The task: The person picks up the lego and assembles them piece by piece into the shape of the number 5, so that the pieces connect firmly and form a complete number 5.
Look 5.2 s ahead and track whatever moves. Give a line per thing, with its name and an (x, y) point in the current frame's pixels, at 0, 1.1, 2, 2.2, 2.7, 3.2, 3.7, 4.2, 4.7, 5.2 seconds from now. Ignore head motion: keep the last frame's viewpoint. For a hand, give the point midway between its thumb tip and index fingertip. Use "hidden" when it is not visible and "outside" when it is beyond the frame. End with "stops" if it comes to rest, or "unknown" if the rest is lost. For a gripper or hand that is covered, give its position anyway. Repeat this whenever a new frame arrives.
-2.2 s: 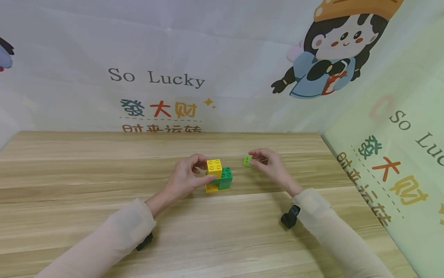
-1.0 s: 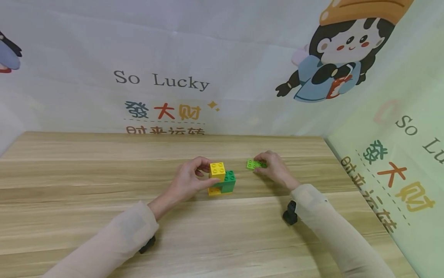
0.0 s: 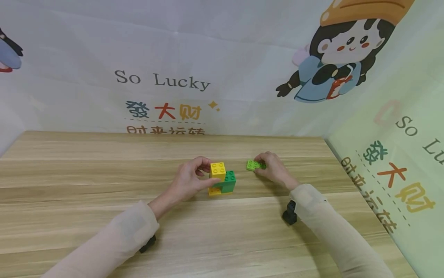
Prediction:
light green flat lego plate: (256, 165) (246, 157) (228, 166) (227, 166) (226, 166) stops
right hand: (247, 164) (238, 156) (221, 168) stops

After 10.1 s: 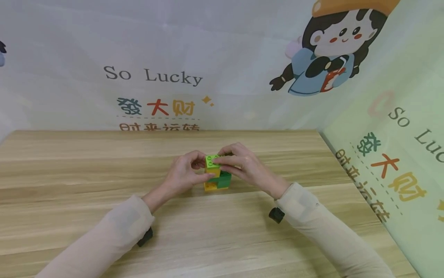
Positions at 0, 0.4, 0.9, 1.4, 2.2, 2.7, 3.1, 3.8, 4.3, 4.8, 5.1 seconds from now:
left hand: (207, 167) (208, 167) (208, 166) (209, 166) (198, 165) (202, 168) (205, 168) (206, 168) (205, 168) (205, 166) (205, 163)
right hand: (214, 164) (214, 164) (216, 161) (221, 159) (232, 167) (228, 169) (224, 171) (224, 172) (224, 172) (224, 169) (223, 167)

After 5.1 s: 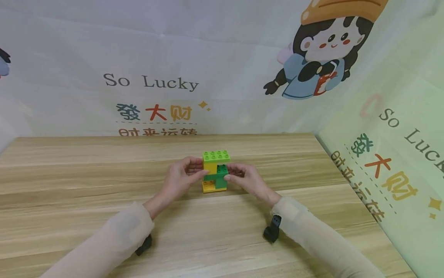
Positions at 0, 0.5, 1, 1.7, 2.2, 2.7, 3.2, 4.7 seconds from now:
light green flat lego plate: (216, 156) (215, 152) (215, 148) (213, 144) (212, 144) (211, 144) (211, 148) (211, 152)
yellow and green lego assembly: (216, 176) (215, 173) (214, 170) (214, 166) (213, 165) (213, 163) (212, 165) (213, 167)
left hand: (202, 165) (202, 161) stops

